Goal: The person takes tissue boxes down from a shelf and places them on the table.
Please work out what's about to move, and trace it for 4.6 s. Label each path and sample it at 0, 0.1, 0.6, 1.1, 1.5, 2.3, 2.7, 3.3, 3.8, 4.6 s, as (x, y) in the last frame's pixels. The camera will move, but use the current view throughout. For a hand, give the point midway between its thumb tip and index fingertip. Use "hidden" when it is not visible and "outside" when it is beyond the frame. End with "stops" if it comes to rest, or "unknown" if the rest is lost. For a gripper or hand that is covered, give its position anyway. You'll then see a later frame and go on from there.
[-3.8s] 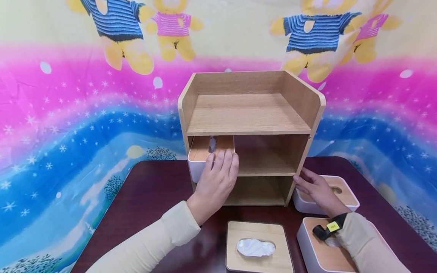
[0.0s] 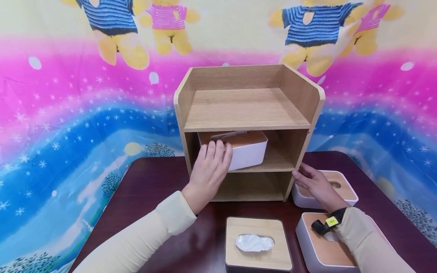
white tissue box with wooden lid: (232, 146) (232, 146) (232, 147) (231, 147) (233, 149) (236, 150) (233, 151) (230, 154) (226, 157) (225, 160)
left hand: (225, 158) (225, 156) (225, 155) (223, 154) (222, 155) (224, 158) (221, 162) (217, 168) (213, 172) (211, 174)

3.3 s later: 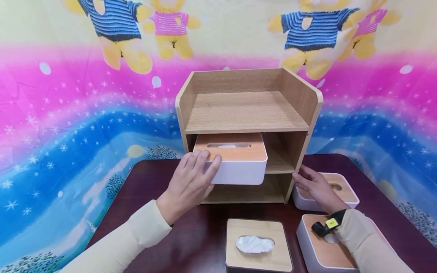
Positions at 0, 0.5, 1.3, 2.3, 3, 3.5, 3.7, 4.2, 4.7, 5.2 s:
white tissue box with wooden lid: (229, 155) (226, 158) (225, 161) (221, 168) (221, 172) (220, 176) (218, 177) (215, 182) (209, 186) (204, 190)
left hand: (217, 169) (214, 173) (211, 175) (206, 183) (205, 189) (204, 193) (202, 195) (198, 199) (192, 203) (186, 208)

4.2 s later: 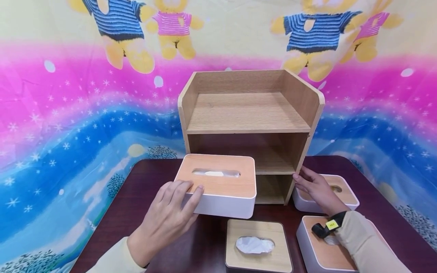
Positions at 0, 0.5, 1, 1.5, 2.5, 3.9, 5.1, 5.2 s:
white tissue box with wooden lid: (216, 182) (211, 186) (205, 190) (199, 193) (186, 200) (178, 213) (177, 221) (176, 221)
left hand: (200, 199) (194, 203) (188, 208) (182, 212) (170, 223) (161, 236) (162, 245) (161, 245)

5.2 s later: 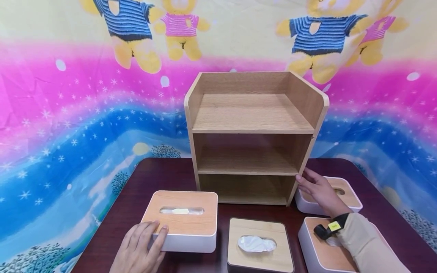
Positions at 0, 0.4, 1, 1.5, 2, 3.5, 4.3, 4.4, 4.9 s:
white tissue box with wooden lid: (181, 218) (181, 220) (179, 224) (179, 226) (179, 227) stops

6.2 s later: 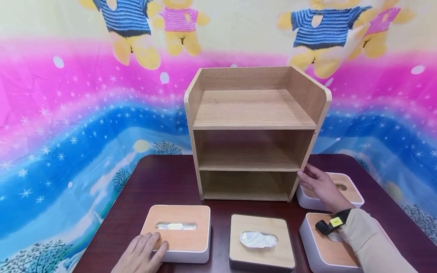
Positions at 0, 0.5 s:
left hand: (164, 251) (170, 258)

